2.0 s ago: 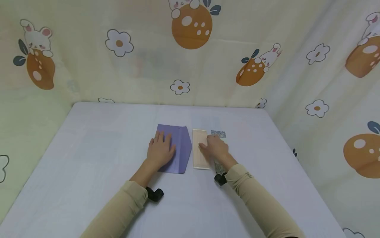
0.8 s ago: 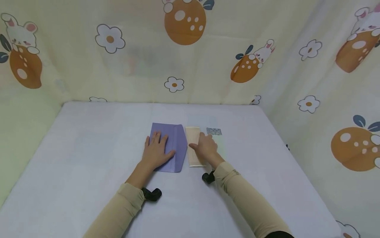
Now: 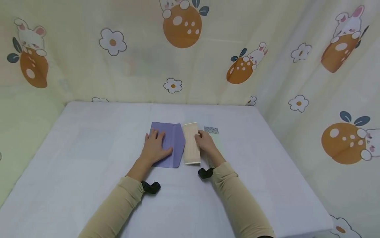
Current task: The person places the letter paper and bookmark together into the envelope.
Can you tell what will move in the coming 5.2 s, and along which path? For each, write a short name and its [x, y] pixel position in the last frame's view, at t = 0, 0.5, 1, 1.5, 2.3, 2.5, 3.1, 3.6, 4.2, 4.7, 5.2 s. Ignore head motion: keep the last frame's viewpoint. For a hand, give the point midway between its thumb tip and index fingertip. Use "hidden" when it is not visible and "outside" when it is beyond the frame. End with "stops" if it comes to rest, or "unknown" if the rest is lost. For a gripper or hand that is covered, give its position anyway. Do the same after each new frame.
folded cream letter paper: [191, 143] [188, 139] [188, 145] [188, 146] [180, 143] [182, 144] [178, 141] [178, 140] [175, 141] stops
right hand: [202, 131] [198, 126] [197, 131] [197, 132] [194, 132] [194, 133] [189, 130] [188, 128] [183, 132] [183, 134] [182, 140]

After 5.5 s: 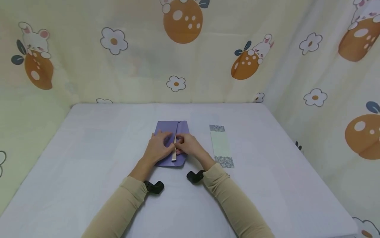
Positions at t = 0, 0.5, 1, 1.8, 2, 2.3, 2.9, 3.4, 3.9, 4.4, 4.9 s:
folded cream letter paper: [175, 145] [173, 155] hidden hidden hidden hidden hidden hidden hidden hidden hidden
pale green bookmark with patterned ends and white back: [221, 145] [221, 145] [221, 145] [218, 143] [218, 144] [218, 144] [217, 144] [214, 143] [210, 143] [211, 142] [215, 134]

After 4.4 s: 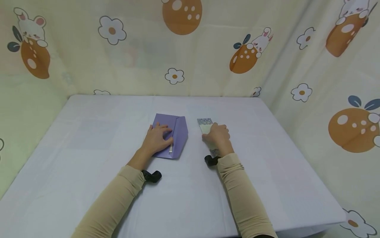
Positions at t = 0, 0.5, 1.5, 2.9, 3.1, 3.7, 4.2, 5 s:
pale green bookmark with patterned ends and white back: [209, 135] [214, 126] [194, 138] [181, 132] [180, 132] [181, 134] [184, 129] [183, 131]
right hand: [214, 131] [222, 120] [198, 127] [192, 125] [190, 123] [189, 127] [194, 124] [193, 126]

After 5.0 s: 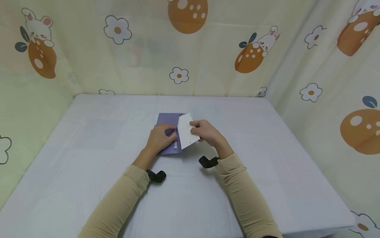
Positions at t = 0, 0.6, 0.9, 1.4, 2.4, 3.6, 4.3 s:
pale green bookmark with patterned ends and white back: [188, 131] [188, 130] [186, 131] [186, 129] [182, 134] stops
right hand: [197, 126] [198, 123] [199, 132] [199, 130] [191, 134] [190, 129] [192, 125]

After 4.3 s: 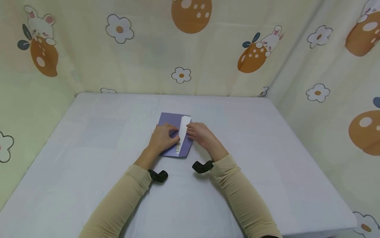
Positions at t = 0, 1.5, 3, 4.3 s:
left hand: [184, 132] [178, 122] [171, 122] [178, 107]
right hand: [194, 125] [189, 129] [186, 131] [207, 102]

